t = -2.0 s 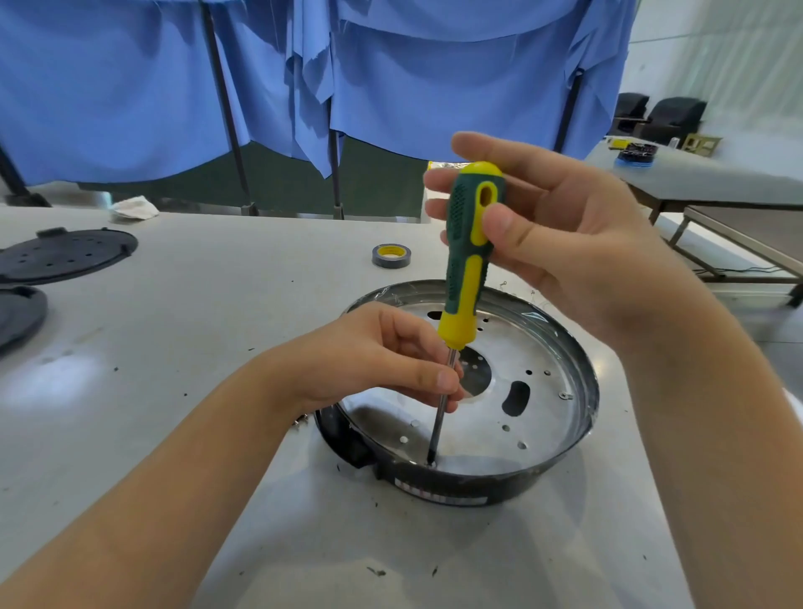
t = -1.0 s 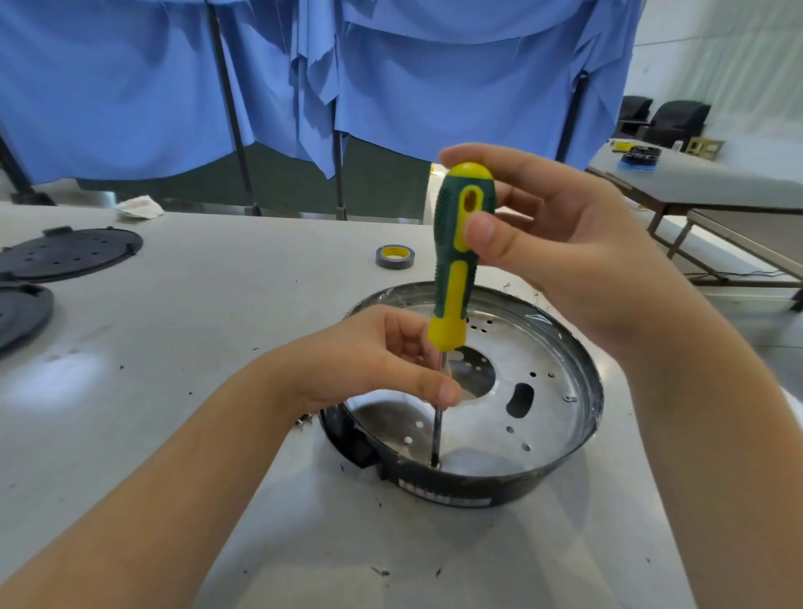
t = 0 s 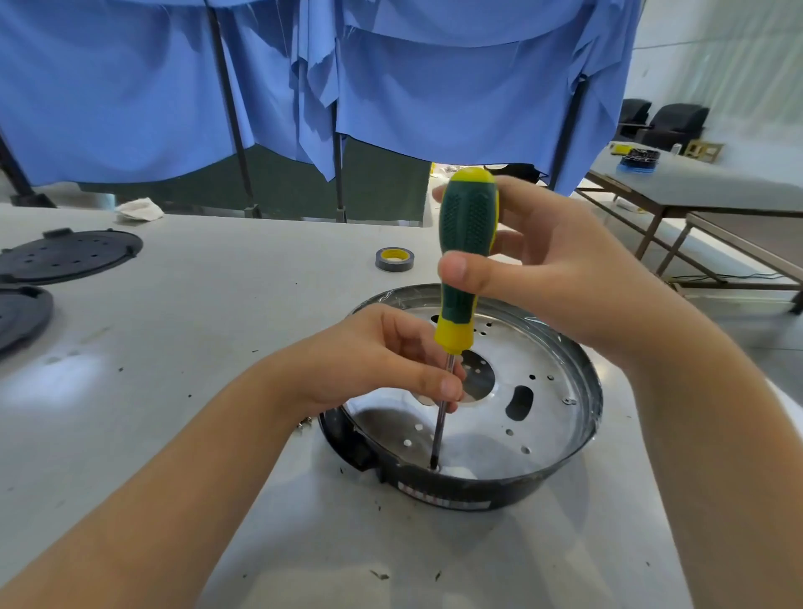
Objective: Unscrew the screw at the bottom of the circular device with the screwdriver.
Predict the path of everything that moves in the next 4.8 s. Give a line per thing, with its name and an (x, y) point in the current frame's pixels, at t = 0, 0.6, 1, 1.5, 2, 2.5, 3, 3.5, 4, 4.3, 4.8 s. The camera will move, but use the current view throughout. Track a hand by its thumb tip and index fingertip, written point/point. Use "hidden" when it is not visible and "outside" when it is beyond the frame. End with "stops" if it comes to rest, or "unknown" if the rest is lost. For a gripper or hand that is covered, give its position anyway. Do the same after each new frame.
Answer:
left hand: (454, 391)/(467, 381) (458, 391)/(471, 380) (459, 354)/(484, 338) (477, 349)/(462, 314) (481, 328)/(470, 278) (477, 331)/(473, 286) (475, 344)/(475, 294) (468, 345)/(482, 281) (480, 339)/(486, 296) (505, 341)/(485, 302) (485, 355)/(480, 302)
right hand: (438, 266)/(427, 204) (438, 283)/(426, 228) (471, 289)/(442, 215) (456, 229)/(451, 201) (459, 206)/(455, 171) (473, 206)/(458, 177) (495, 212)/(462, 159) (498, 226)/(456, 167) (496, 234)/(452, 173) (453, 211)/(448, 167) (451, 222)/(445, 190)

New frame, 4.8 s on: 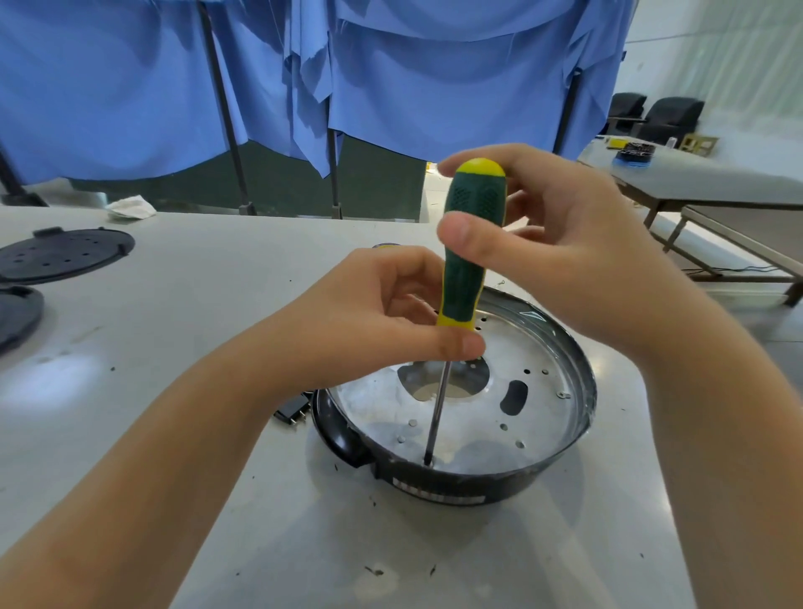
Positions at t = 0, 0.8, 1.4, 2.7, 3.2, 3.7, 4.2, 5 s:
green and yellow screwdriver: (458, 301) (454, 301) (451, 302) (453, 301) (456, 299) (442, 294) (406, 266) (382, 320)
left hand: (477, 349)/(472, 296) (456, 340)/(479, 289) (454, 346)/(463, 290) (495, 348)/(470, 310) (495, 348)/(466, 309) (472, 322)/(460, 287) (426, 274)/(434, 256) (396, 292)/(396, 277)
right hand: (440, 215)/(434, 183) (478, 225)/(432, 167) (467, 232)/(431, 170) (435, 230)/(428, 187) (432, 230)/(429, 166) (459, 224)/(437, 159) (455, 251)/(445, 225) (416, 453)/(411, 444)

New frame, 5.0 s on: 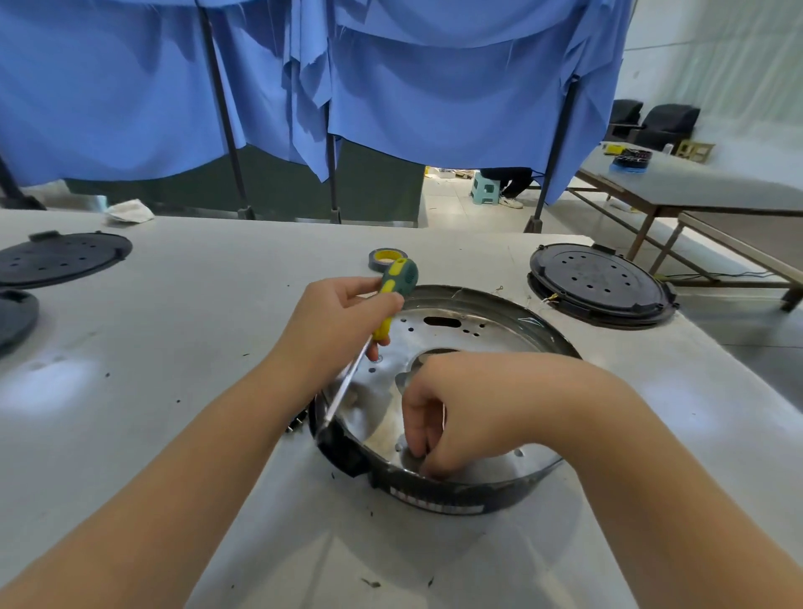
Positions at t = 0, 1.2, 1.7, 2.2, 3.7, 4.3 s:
green and yellow screwdriver: (380, 326) (396, 350) (397, 351) (396, 353) (426, 336) (540, 294)
long silver screw: hidden hidden (457, 410) (592, 315) hidden hidden
left hand: (394, 298)/(395, 283) (418, 336)/(414, 293) (421, 335)/(414, 291) (420, 333)/(415, 293) (451, 296)/(434, 249) (469, 546)/(446, 454)
right hand: (414, 462)/(409, 453) (414, 459)/(409, 463) (462, 398)/(459, 399) (607, 310)/(601, 320) (429, 268)/(424, 290) (543, 236)/(544, 240)

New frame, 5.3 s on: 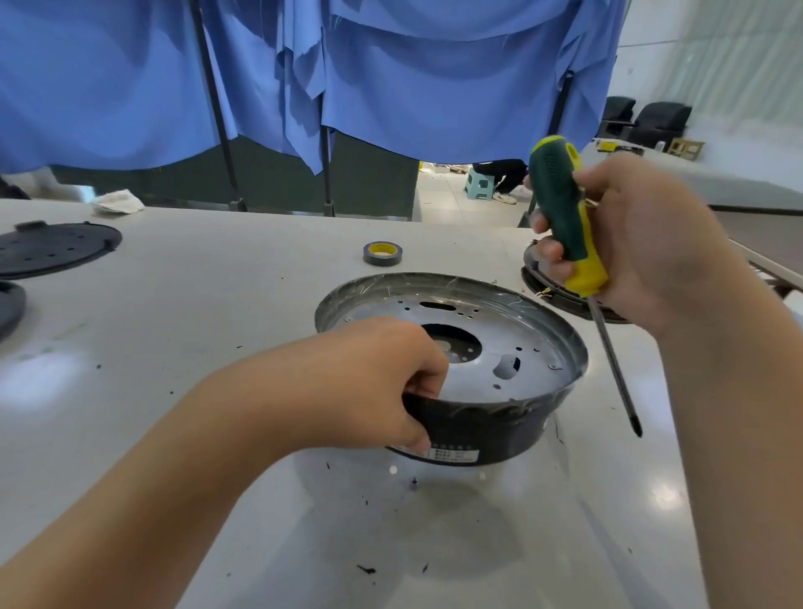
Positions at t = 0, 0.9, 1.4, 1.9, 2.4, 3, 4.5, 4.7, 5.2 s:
green and yellow screwdriver: (582, 270) (481, 523) (483, 502) (502, 500) (614, 314) (592, 362) (558, 369) (570, 359) (618, 332)
round black and metal device base: (452, 367) (450, 369) (448, 363) (448, 367) (444, 381) (436, 384) (416, 383) (416, 382) (423, 384)
left hand: (439, 436)/(412, 402) (434, 438)/(410, 411) (434, 426)/(410, 402) (433, 437)/(409, 411) (413, 465)/(403, 440) (420, 506)/(393, 448) (511, 458)/(527, 435) (491, 451)/(519, 442) (428, 468)/(466, 461)
right hand: (561, 179)/(525, 192) (409, 537)/(398, 500) (417, 508)/(423, 492) (449, 520)/(462, 514) (577, 326)/(595, 339) (565, 376)/(593, 380) (507, 365)/(542, 376) (519, 353)/(548, 363) (549, 287)/(573, 307)

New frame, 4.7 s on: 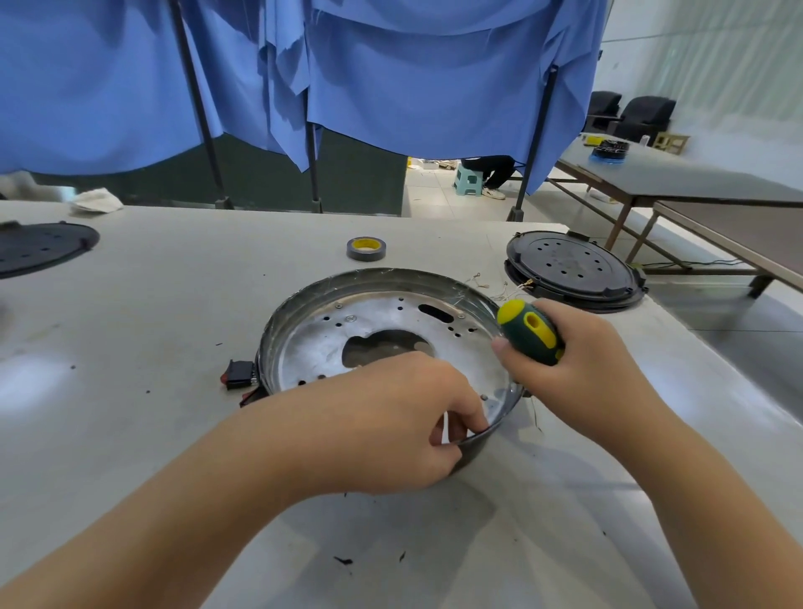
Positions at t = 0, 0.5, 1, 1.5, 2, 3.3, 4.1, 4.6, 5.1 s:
green and yellow screwdriver: (543, 347) (586, 318) (500, 268) (482, 294) (482, 297) (481, 293) (492, 297) (471, 296) (466, 297)
left hand: (466, 439)/(494, 429) (402, 457)/(440, 449) (432, 472)/(425, 456) (434, 472)/(428, 455) (436, 475)/(429, 458) (431, 474)/(426, 461) (426, 470)/(420, 462) (423, 480)/(420, 470) (423, 478)/(421, 470)
right hand: (494, 342)/(522, 352) (519, 275)/(544, 294) (466, 150)/(501, 185) (458, 196)/(484, 224) (456, 197)/(481, 238) (452, 195)/(483, 230) (477, 236)/(495, 240) (411, 232)/(462, 228) (430, 292)/(460, 226)

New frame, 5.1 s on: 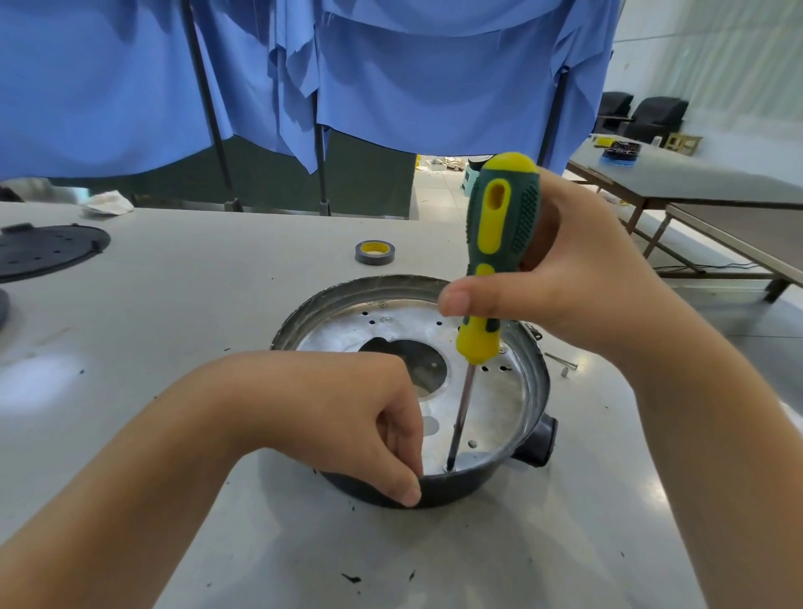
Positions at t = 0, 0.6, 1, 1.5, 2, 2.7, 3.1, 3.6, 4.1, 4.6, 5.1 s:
left hand: (435, 497)/(433, 488) (435, 497)/(433, 488) (446, 501)/(439, 479) (497, 340)/(506, 318) (489, 342)/(494, 313) (502, 334)/(496, 307) (480, 358)/(494, 332) (522, 362)/(480, 323) (492, 361)/(498, 327) (509, 381)/(482, 334) (482, 372)/(507, 339)
right hand: (446, 306)/(477, 236) (482, 287)/(434, 238) (477, 277)/(447, 237) (484, 280)/(453, 226) (496, 286)/(458, 218) (485, 274)/(455, 182) (497, 279)/(455, 178) (467, 286)/(450, 201) (499, 280)/(458, 187) (485, 307)/(453, 239) (490, 292)/(447, 196)

